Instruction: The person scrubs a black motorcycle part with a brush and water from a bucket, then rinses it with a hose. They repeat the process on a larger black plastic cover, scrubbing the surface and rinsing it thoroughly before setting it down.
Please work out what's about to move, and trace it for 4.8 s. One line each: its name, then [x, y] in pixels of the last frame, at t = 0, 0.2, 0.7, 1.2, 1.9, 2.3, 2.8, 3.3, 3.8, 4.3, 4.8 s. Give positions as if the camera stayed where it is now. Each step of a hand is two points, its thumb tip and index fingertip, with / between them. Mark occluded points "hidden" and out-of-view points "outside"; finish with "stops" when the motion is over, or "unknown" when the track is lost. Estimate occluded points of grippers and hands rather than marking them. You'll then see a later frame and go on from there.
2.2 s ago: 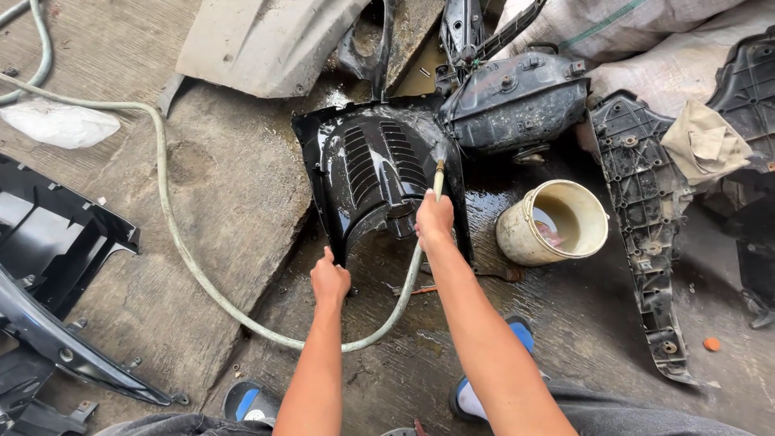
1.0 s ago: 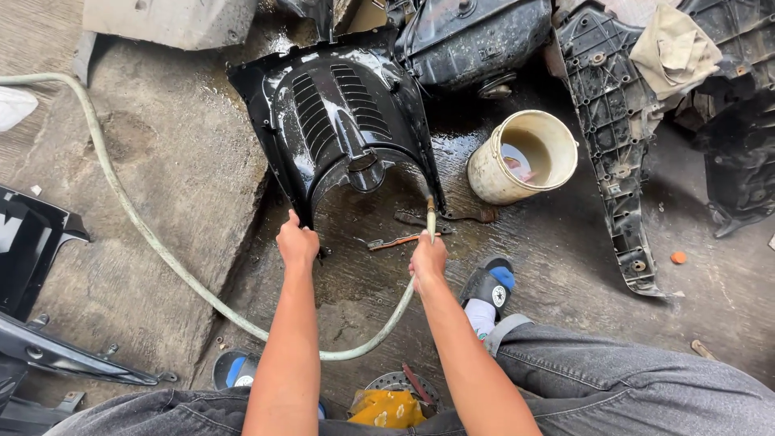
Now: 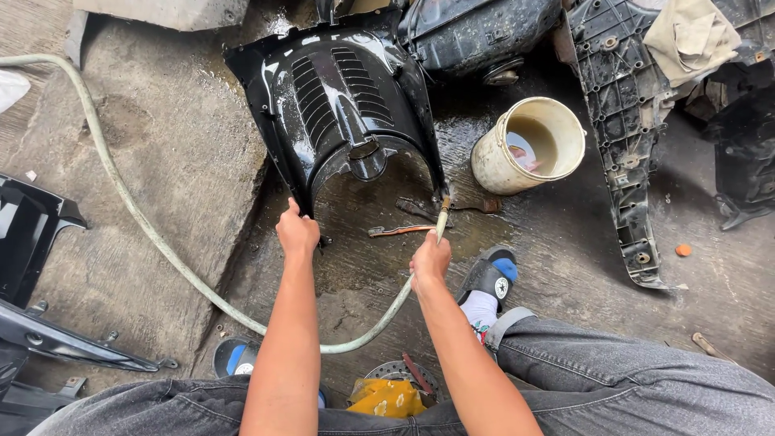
pale green hose with brass nozzle: [358, 343] [359, 345] [360, 346] [366, 339] [376, 347] [385, 343] [383, 342] [377, 327] [388, 325] stops
right hand: [435, 233]/[425, 241] [431, 236]/[422, 244] [428, 237]/[419, 246] [433, 224]/[429, 232] [354, 251]/[360, 256] [357, 252]/[366, 258] [354, 251]/[364, 258] [335, 241]/[350, 257] [352, 237]/[366, 255] [345, 237]/[363, 254] [339, 244]/[350, 250]

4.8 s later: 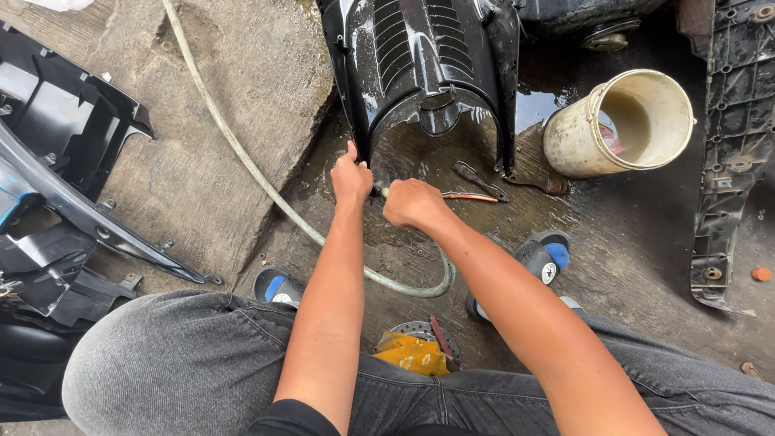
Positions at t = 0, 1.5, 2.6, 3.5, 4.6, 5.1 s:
pale green hose with brass nozzle: [427, 292] [444, 304] [434, 295] [442, 308] [437, 313] [436, 314]
left hand: [362, 164]/[350, 145] [361, 164]/[353, 161] [392, 150]/[391, 167] [455, 134]/[462, 140] [459, 154]/[460, 160] [463, 163]/[454, 170]
right hand: [395, 204]/[404, 212] [427, 221]/[430, 226] [414, 202]/[412, 204] [465, 199]/[459, 211] [480, 216]/[464, 219] [473, 223]/[460, 225]

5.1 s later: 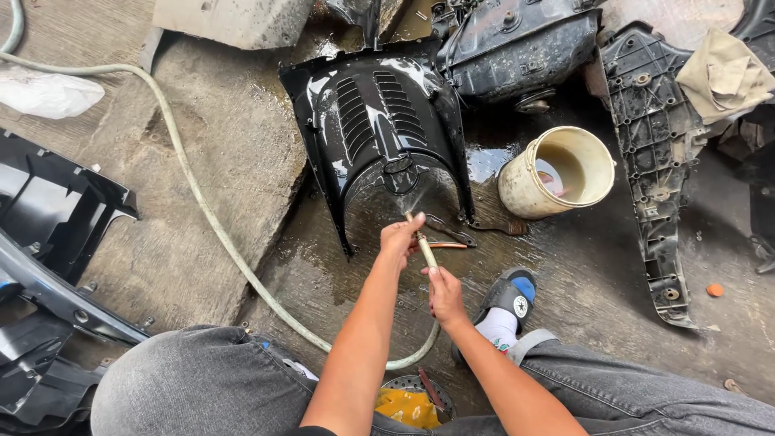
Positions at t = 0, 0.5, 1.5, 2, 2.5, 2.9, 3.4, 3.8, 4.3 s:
pale green hose with brass nozzle: [409, 361] [406, 364] [381, 351] stops
dark-handled paintbrush with brown bristles: [503, 226] [503, 226] [503, 226] [503, 226] [503, 226] [469, 209] [472, 238] [534, 162] [546, 159]
left hand: [421, 217]/[414, 224] [409, 224]/[412, 227] [275, 104]/[272, 69] [344, 220]/[348, 191] [348, 200]/[354, 173] [350, 197]/[360, 177] [351, 198]/[361, 183] [354, 194]/[361, 183] [354, 190]/[361, 183]
right hand: [435, 270]/[424, 274] [433, 272]/[422, 276] [505, 218]/[500, 214] [441, 279]/[445, 271] [432, 240]/[431, 235] [465, 208]/[466, 211] [475, 245]/[477, 235] [541, 166]/[545, 154] [543, 159]/[548, 156]

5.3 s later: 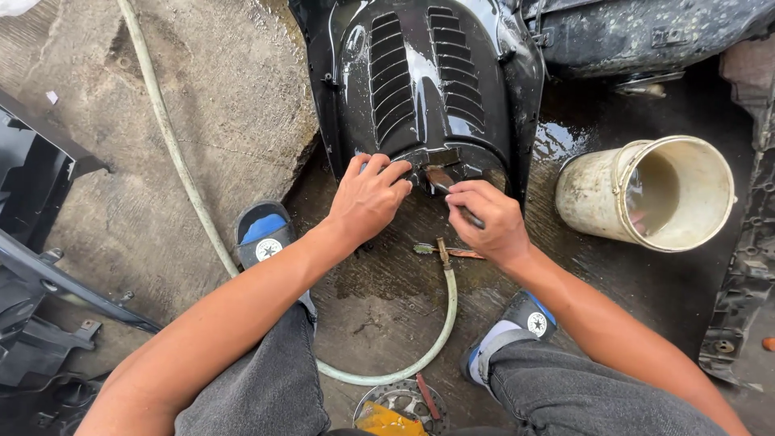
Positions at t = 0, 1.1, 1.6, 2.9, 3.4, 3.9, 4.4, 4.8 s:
dark-handled paintbrush with brown bristles: [453, 194] [470, 193] [456, 208] [452, 199] [474, 188] [510, 137] stops
right hand: [452, 203]/[450, 202] [469, 204]/[471, 203] [457, 223]/[454, 225] [447, 205]/[439, 200] [470, 200]/[463, 196] [504, 146]/[511, 139] stops

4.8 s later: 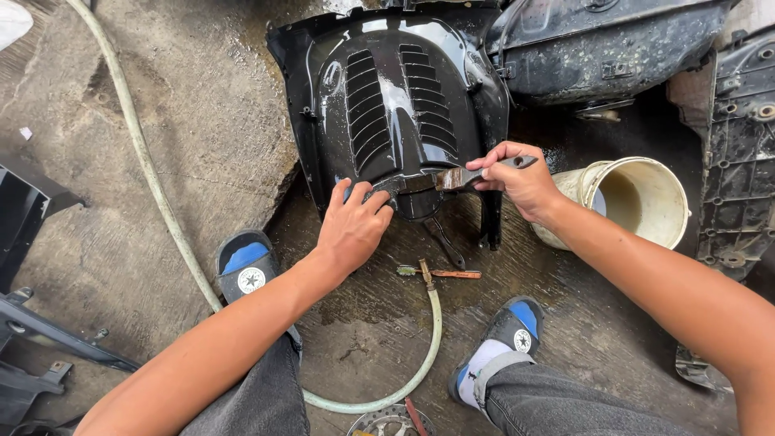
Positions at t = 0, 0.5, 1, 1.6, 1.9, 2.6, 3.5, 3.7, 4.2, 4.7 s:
dark-handled paintbrush with brown bristles: [478, 172] [394, 175] [365, 175] [367, 174] [376, 162] [392, 147] [425, 130] [416, 148] [400, 146] [385, 176]
left hand: [383, 213]/[382, 213] [392, 209]/[384, 214] [386, 216]/[382, 218] [388, 218]/[385, 216] [388, 216]/[385, 214] [392, 213]/[386, 216] [409, 189]/[384, 159] [400, 184]/[392, 178] [387, 210]/[378, 194] [387, 213]/[377, 208]
right hand: [483, 174]/[487, 167] [390, 188]/[383, 171] [376, 187]/[373, 177] [382, 182]/[372, 179] [385, 175]/[370, 175] [396, 166]/[389, 162] [422, 106]/[429, 110] [409, 121]/[423, 128] [398, 140]/[404, 137] [380, 176]/[382, 174]

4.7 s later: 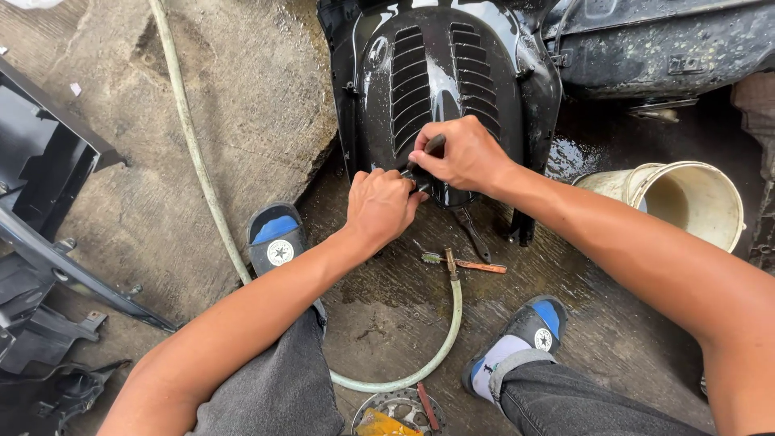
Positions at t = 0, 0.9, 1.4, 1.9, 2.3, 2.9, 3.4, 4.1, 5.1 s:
dark-handled paintbrush with brown bristles: [424, 157] [522, 150] [522, 154] [524, 167] [529, 184] [489, 208] [470, 215] [503, 199] [522, 174]
left hand: [420, 196]/[409, 190] [422, 201]/[439, 166] [420, 200]/[433, 167] [419, 199]/[433, 166] [421, 196]/[433, 164] [419, 192]/[433, 160] [419, 194]/[432, 159] [421, 194]/[433, 159] [419, 193]/[427, 162]
right hand: [419, 157]/[421, 156] [518, 145]/[521, 148] [519, 145]/[520, 151] [519, 159]/[523, 167] [524, 178]/[530, 184] [484, 219]/[494, 224] [466, 224]/[474, 225] [500, 207]/[506, 206] [514, 176]/[522, 176]

